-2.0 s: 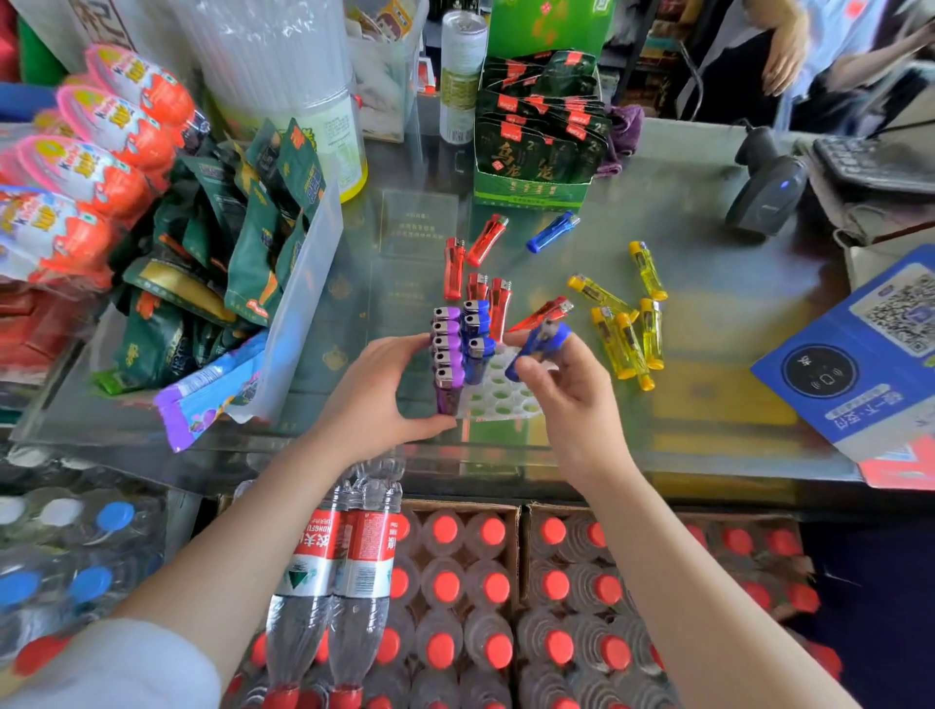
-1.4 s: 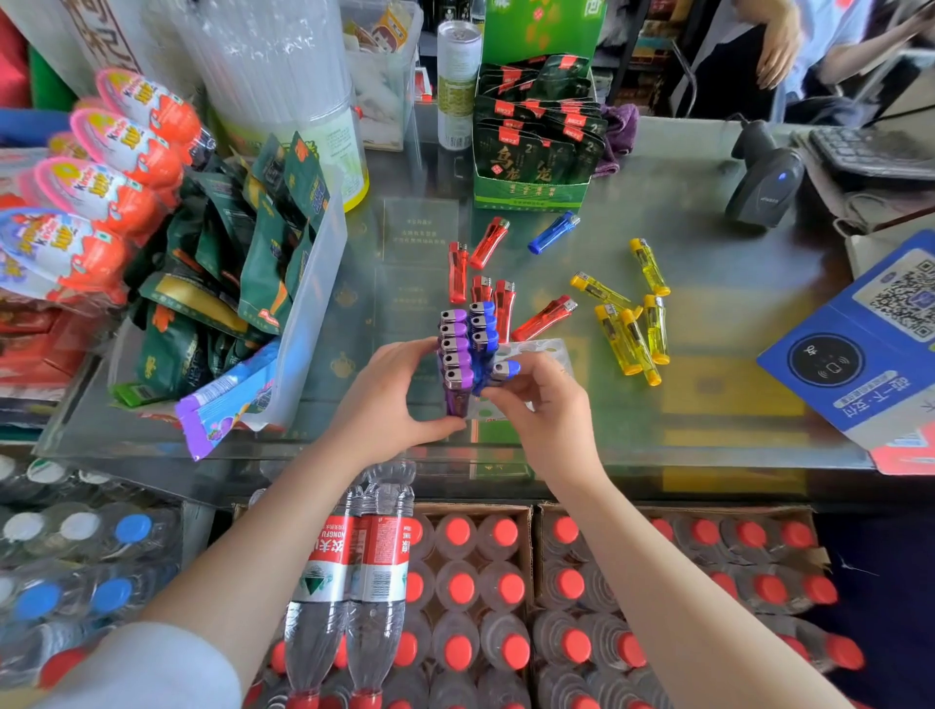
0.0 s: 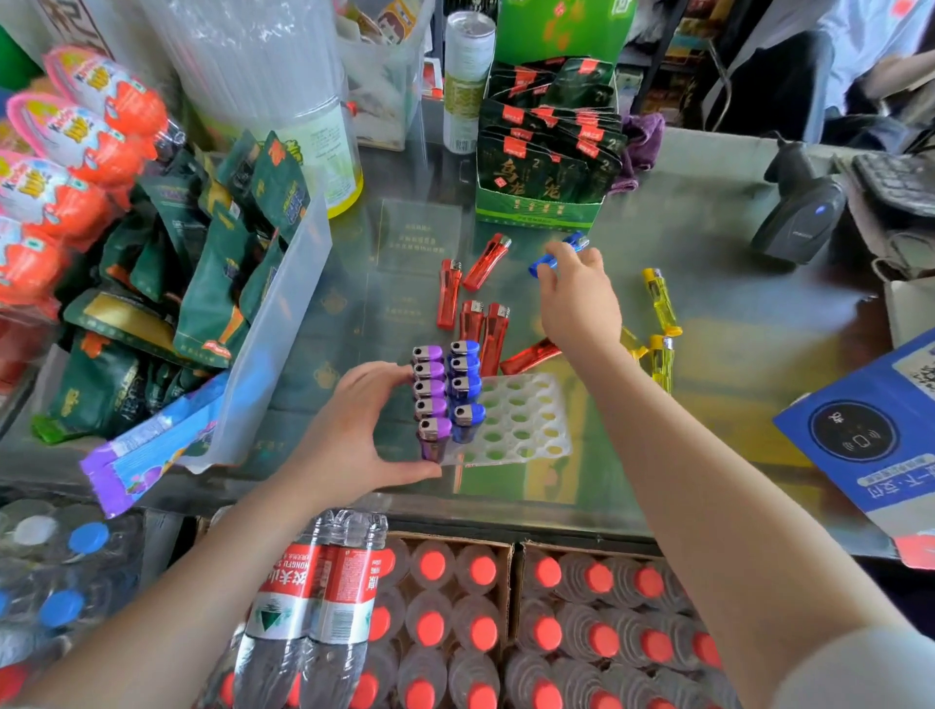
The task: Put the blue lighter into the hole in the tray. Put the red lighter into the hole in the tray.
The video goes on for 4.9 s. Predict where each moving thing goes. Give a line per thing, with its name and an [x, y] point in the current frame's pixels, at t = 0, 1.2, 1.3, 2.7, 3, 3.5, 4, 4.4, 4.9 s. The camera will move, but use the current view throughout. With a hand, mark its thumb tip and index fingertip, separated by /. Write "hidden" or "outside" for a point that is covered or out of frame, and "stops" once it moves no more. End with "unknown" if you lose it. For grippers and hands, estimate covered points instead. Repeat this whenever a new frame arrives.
clear plastic lighter tray: [500, 421] [482, 433] [485, 431] [492, 429] [478, 436] [486, 441] [489, 451] [483, 461] [485, 457]
blue lighter: [558, 254] [483, 495] [470, 513] [422, 534] [384, 524] stops
red lighter: [530, 355] [530, 355] [530, 355] [530, 355] [530, 355] [542, 346] [532, 392] [488, 409] [466, 414]
left hand: [442, 466]/[429, 375] [447, 468]/[441, 396] [447, 468]/[439, 400] [440, 476]/[433, 405] [429, 479]/[420, 384] [426, 478]/[429, 390] [424, 486]/[429, 395] stops
right hand: [549, 260]/[551, 247] [486, 446]/[491, 428] [479, 452]/[484, 436] [446, 466]/[468, 459] [533, 416]/[511, 404] [533, 349]/[552, 336] [517, 372]/[517, 356] [482, 389]/[487, 386] [471, 396]/[483, 382]

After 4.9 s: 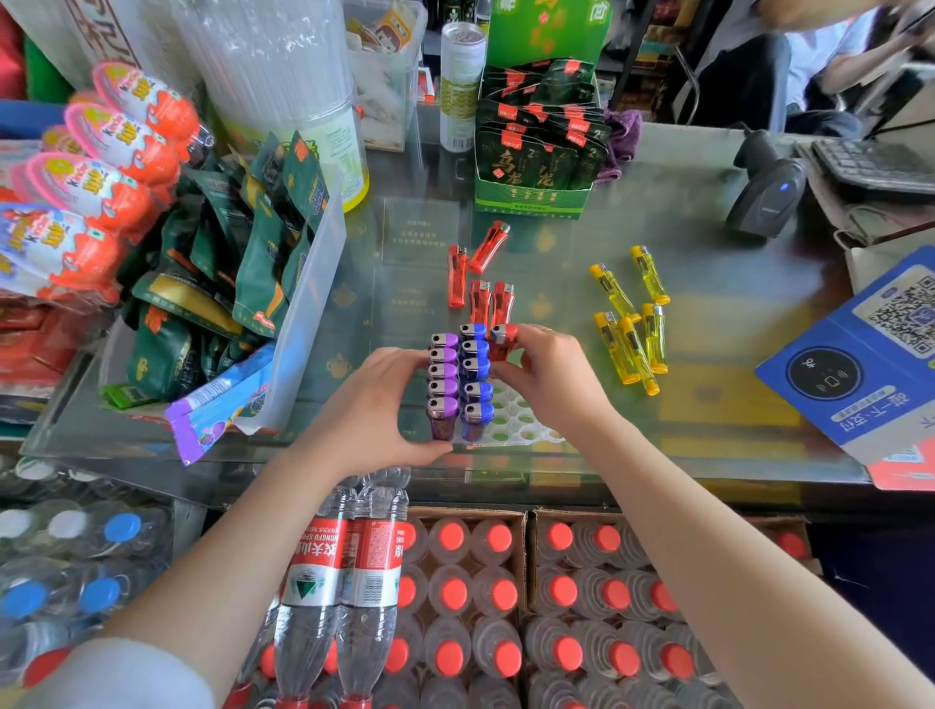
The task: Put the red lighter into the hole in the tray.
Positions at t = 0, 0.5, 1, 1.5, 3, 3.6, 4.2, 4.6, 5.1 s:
clear plastic lighter tray: [503, 414] [483, 407] [489, 403] [487, 408] [474, 406] stops
red lighter: [501, 344] [460, 332] stops
red lighter: [501, 303] [501, 310] [525, 308] [505, 359] [470, 336] stops
red lighter: [479, 304] [479, 304] [479, 304] [479, 304] [478, 298] [545, 307] [496, 372] [483, 367] [482, 359]
left hand: [451, 446]/[446, 366] [428, 447]/[422, 366] [434, 443]/[429, 365] [439, 445]/[430, 364] [424, 438]/[423, 374] [428, 432]/[425, 357] [435, 431]/[434, 369] [437, 430]/[435, 365] [435, 428]/[433, 384]
right hand: [487, 362]/[496, 350] [506, 321]/[490, 313] [557, 323]/[550, 316] [500, 371]/[495, 363] [487, 322]/[470, 307] [540, 311]/[530, 298] [493, 380]/[489, 368] [479, 379]/[480, 372] [476, 386]/[500, 387]

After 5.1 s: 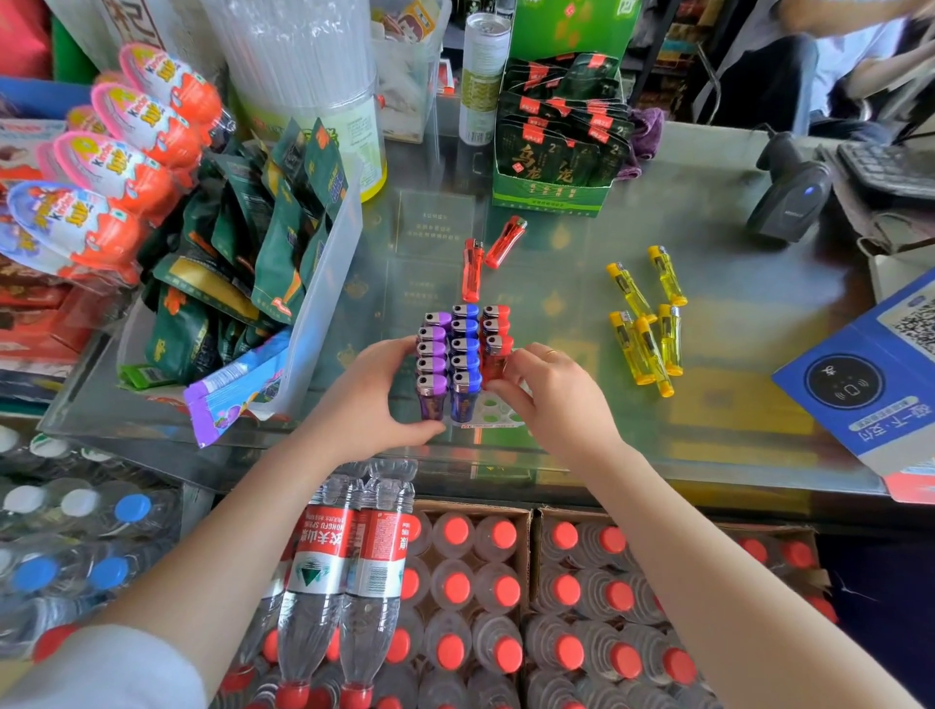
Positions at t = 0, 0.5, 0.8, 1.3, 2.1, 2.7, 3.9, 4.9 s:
clear plastic lighter tray: [489, 399] [479, 380] [479, 382] [480, 385] [487, 393] [485, 393] [492, 366] [503, 394]
red lighter: [472, 270] [472, 270] [469, 265] [475, 266] [516, 364] [496, 370] stops
red lighter: [504, 241] [504, 241] [504, 241] [504, 241] [504, 241] [504, 241] [508, 232] [563, 343]
left hand: [447, 421]/[446, 376] [429, 417]/[426, 350] [433, 423]/[427, 344] [433, 420]/[422, 333] [448, 422]/[437, 346] [453, 424]/[440, 350] [448, 390]/[434, 316] [456, 427]/[445, 338]
right hand: [488, 380]/[513, 383] [504, 296]/[496, 284] [467, 269]/[462, 248] [513, 285]/[487, 258] [507, 368]/[523, 357] [479, 384]/[492, 366] [495, 248]/[500, 228] [549, 352]/[557, 337]

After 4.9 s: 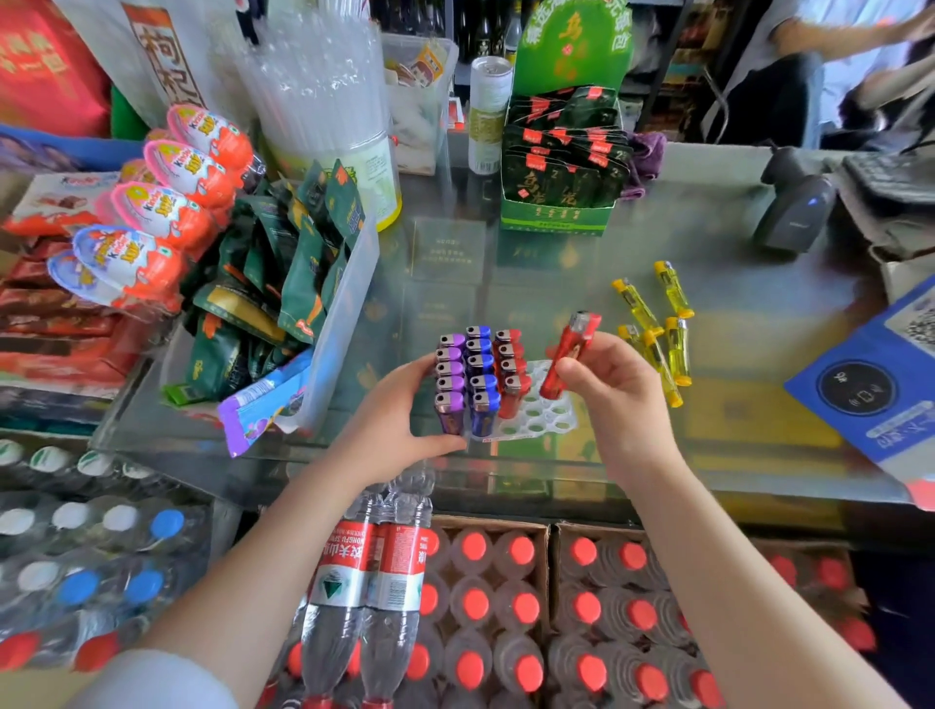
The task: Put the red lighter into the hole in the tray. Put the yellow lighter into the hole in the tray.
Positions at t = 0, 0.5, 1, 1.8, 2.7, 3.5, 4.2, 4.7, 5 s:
clear plastic lighter tray: [513, 406] [506, 403] [505, 403] [562, 417] [559, 421] [555, 421] stops
red lighter: [568, 355] [527, 416] [515, 410] [569, 416] stops
yellow lighter: [663, 370] [663, 370] [663, 370] [664, 359] [606, 355] [595, 359] stops
yellow lighter: [633, 341] [633, 341] [633, 341] [633, 341] [633, 341] [633, 341] [625, 355] [635, 344] [621, 369]
left hand: [468, 439]/[456, 354] [468, 442]/[456, 354] [471, 442]/[455, 355] [511, 447]/[513, 361] [507, 448]/[507, 361] [503, 449]/[500, 360] [501, 446]/[496, 369] [502, 444]/[495, 365] [500, 445]/[491, 363]
right hand: [554, 365]/[561, 349] [514, 428]/[518, 413] [506, 421]/[520, 412] [671, 371]/[676, 362] [578, 384]/[582, 381] [572, 385]/[596, 388] [620, 363]/[636, 350] [637, 352]/[640, 349] [603, 377]/[598, 375]

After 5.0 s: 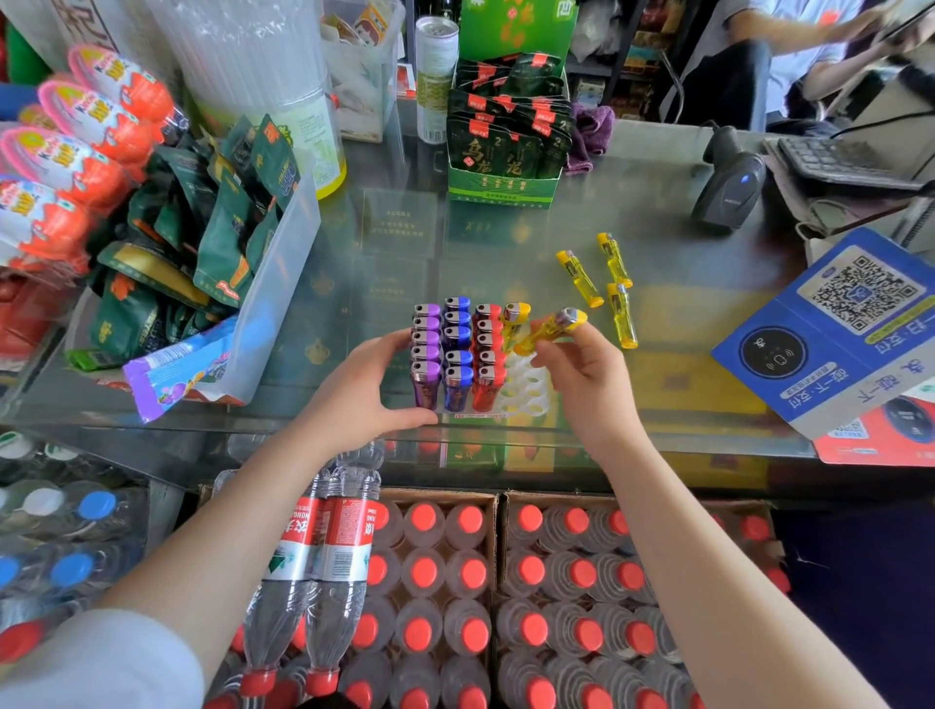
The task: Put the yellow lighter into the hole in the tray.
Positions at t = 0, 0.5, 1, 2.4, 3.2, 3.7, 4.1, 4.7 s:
clear plastic lighter tray: [489, 387] [487, 384] [486, 384] [492, 360] [486, 358] [483, 356] [488, 352] [490, 347]
yellow lighter: [548, 330] [514, 333] [515, 332] [518, 279] stops
yellow lighter: [580, 278] [580, 278] [580, 278] [571, 277] [518, 320] [518, 308] [524, 290] [524, 290]
yellow lighter: [622, 316] [622, 316] [622, 316] [622, 316] [622, 316] [622, 316] [625, 302] [568, 308]
left hand: [440, 412]/[432, 331] [441, 412]/[433, 332] [442, 412]/[434, 332] [452, 387]/[438, 335] [448, 383]/[439, 328] stops
right hand: [539, 343]/[533, 341] [508, 352]/[516, 346] [513, 350]/[525, 352] [555, 296]/[553, 292] [510, 338]/[522, 335] [510, 335]/[525, 326] [609, 307]/[611, 300] [561, 327]/[552, 299]

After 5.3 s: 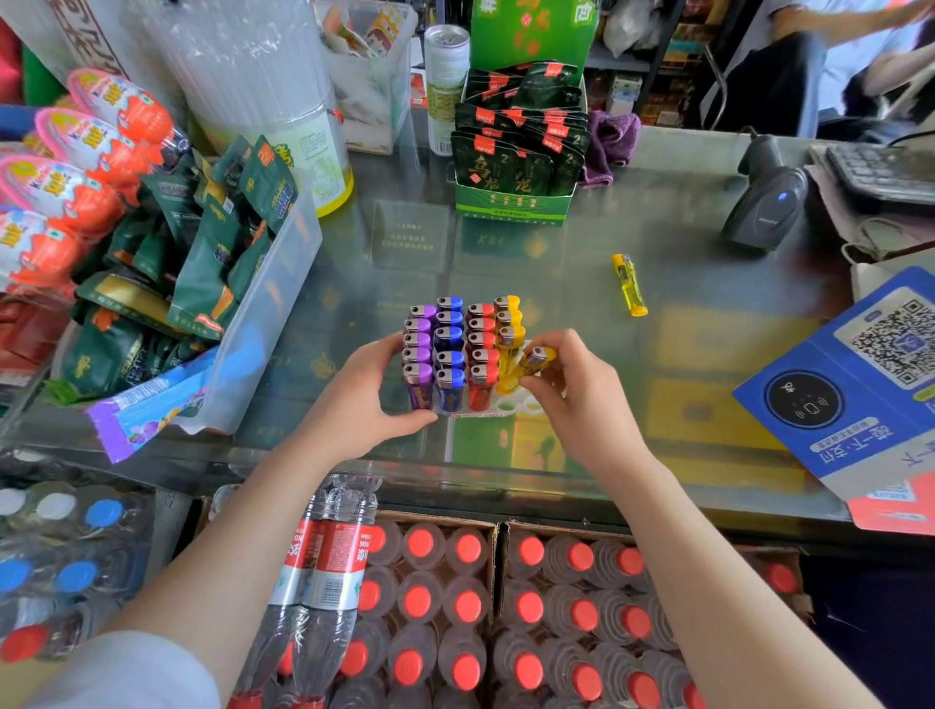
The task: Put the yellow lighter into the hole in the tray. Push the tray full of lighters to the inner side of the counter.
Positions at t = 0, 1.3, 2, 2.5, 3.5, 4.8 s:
clear plastic lighter tray: [484, 384] [485, 378] [485, 379] [484, 377] [480, 376] [419, 270]
yellow lighter: [524, 368] [510, 349] stops
yellow lighter: [630, 285] [602, 273] [548, 372] [524, 383] [508, 365] [382, 243]
left hand: [440, 412]/[437, 352] [437, 410]/[429, 334] [441, 408]/[435, 338] [440, 408]/[432, 337] [441, 404]/[431, 333] [335, 312]/[348, 281]
right hand: [524, 375]/[531, 350] [610, 299]/[616, 286] [530, 391]/[526, 380] [518, 391]/[527, 381] [502, 379]/[531, 379] [410, 304]/[429, 305]

